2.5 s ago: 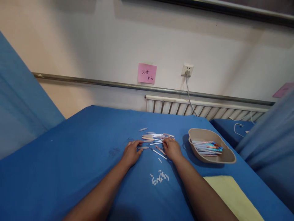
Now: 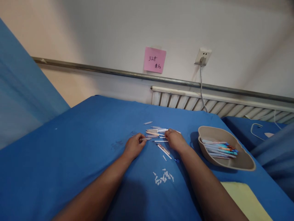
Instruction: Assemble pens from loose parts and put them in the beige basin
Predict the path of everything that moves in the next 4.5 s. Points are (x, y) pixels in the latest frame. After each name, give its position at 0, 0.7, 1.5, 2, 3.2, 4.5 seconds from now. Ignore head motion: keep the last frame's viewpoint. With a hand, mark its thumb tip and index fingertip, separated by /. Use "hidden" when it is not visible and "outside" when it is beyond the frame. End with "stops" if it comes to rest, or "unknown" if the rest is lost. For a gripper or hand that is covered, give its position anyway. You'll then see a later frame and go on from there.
translucent pink pen barrel: (146, 139) (146, 139) (146, 139) (143, 133) (145, 139) (151, 140)
white pen refill: hidden hidden hidden (159, 135) (152, 143) (161, 143)
left hand: (146, 140)/(145, 140) (146, 140)/(146, 140) (146, 139)/(145, 140) (145, 135)/(142, 134) (151, 141)/(149, 143) (149, 139)/(148, 141)
right hand: (167, 136)/(166, 138) (161, 141)/(162, 139) (160, 144)/(160, 138) (159, 142)/(158, 137) (154, 144)/(154, 142) (166, 144)/(165, 146)

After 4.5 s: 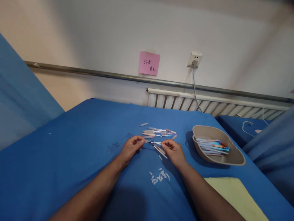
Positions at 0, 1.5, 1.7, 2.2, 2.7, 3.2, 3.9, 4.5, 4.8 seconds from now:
translucent pink pen barrel: (147, 141) (149, 151) (157, 153) (145, 136) (143, 137) (148, 139) (149, 144) (147, 146) (149, 147)
white pen refill: (157, 143) (156, 152) (162, 151) (149, 131) (146, 130) (152, 135) (155, 142) hidden hidden
pink pen rear tube: (162, 150) (162, 150) (162, 150) (162, 150) (162, 145) (163, 140) (164, 141) (158, 146) (158, 147)
left hand: (145, 140)/(145, 142) (155, 154)/(153, 153) (158, 157)/(157, 155) (146, 140)/(146, 140) (144, 138)/(146, 139) (148, 142)/(148, 141) (151, 146)/(151, 145) (151, 147)/(151, 147) (151, 148)/(151, 148)
right hand: (162, 144)/(161, 146) (164, 147)/(157, 142) (176, 140)/(163, 138) (168, 140)/(169, 140) (161, 152)/(161, 151) (167, 140)/(166, 143) (171, 138)/(169, 141) (161, 145)/(161, 146) (160, 147)/(159, 147)

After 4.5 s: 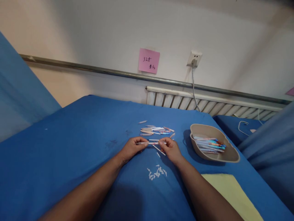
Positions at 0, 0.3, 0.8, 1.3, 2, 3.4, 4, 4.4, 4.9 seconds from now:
translucent pink pen barrel: (145, 143) (147, 144) (149, 143) (149, 142) (150, 143) (151, 144) (154, 137) (203, 135) (199, 137)
left hand: (149, 144)/(148, 144) (149, 145)/(149, 145) (147, 139)/(148, 139) (147, 138)/(146, 141) (147, 141)/(148, 137) (149, 144)/(146, 143) (146, 139)/(148, 134) (146, 139)/(148, 136) (147, 139)/(148, 137)
right hand: (159, 142)/(159, 144) (158, 144)/(157, 145) (157, 143)/(157, 144) (158, 143)/(157, 144) (157, 144)/(156, 145) (157, 144)/(156, 144) (165, 144)/(161, 141) (213, 137)/(209, 136) (210, 138)/(205, 137)

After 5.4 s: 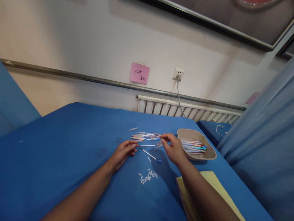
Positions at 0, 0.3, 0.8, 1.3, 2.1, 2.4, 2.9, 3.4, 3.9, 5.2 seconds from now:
white pen refill with dark tip: (148, 154) (147, 153) (150, 151) (161, 135) (165, 143) (162, 144) (156, 145) (156, 143) (156, 143) (160, 140)
left hand: (137, 145)/(138, 143) (132, 142)/(132, 141) (132, 140)/(131, 140) (136, 143)/(135, 143) (133, 140)/(135, 138) (133, 146)/(136, 142) (134, 145)/(136, 141) (139, 144)/(139, 142) (142, 146)/(144, 144) (139, 145)/(140, 145)
right hand: (163, 140)/(161, 138) (154, 155)/(152, 153) (156, 155)/(153, 154) (164, 138)/(163, 139) (169, 135)/(168, 140) (167, 136)/(165, 142) (163, 140)/(161, 142) (163, 140)/(161, 141) (163, 140)/(162, 141) (166, 138)/(164, 140)

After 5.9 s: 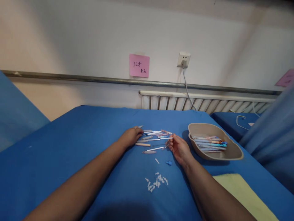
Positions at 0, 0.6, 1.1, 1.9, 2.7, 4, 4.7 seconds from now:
white pen refill with dark tip: (166, 138) (163, 141) (159, 145) (159, 146) (160, 144) (161, 143) (154, 150)
translucent gray pen barrel: hidden (144, 140) (146, 146) (146, 146) (145, 144) (147, 147) (146, 151)
left hand: (142, 135)/(144, 135) (144, 140)/(142, 142) (148, 150)/(146, 149) (150, 151)/(147, 151) (143, 143)/(146, 143) (148, 149)/(149, 146) (149, 153)/(151, 149)
right hand: (173, 134)/(172, 137) (170, 137)/(170, 139) (166, 140)/(165, 142) (165, 141)/(164, 143) (165, 142)/(165, 143) (168, 140)/(167, 142) (159, 147)/(154, 149)

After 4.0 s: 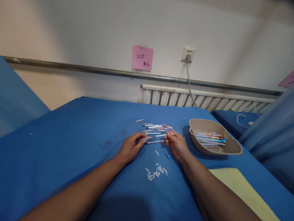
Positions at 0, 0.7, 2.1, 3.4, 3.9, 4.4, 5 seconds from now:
white pen refill with dark tip: (161, 136) (154, 141) (149, 130) (151, 138) hidden hidden hidden
translucent gray pen barrel: (147, 138) (146, 142) (145, 136) (143, 139) (147, 143) stops
translucent pen rear tube: hidden hidden (169, 135) (162, 136) (156, 144) stops
left hand: (148, 140)/(149, 138) (149, 144)/(151, 141) (147, 137)/(148, 137) (147, 140)/(148, 139) (150, 145)/(151, 144) (150, 147)/(151, 144) (149, 143)/(149, 143)
right hand: (168, 133)/(167, 134) (159, 139)/(154, 141) (173, 133)/(171, 133) (168, 136)/(165, 136) (160, 143)/(157, 143) (158, 145)/(158, 147) (159, 144)/(158, 146)

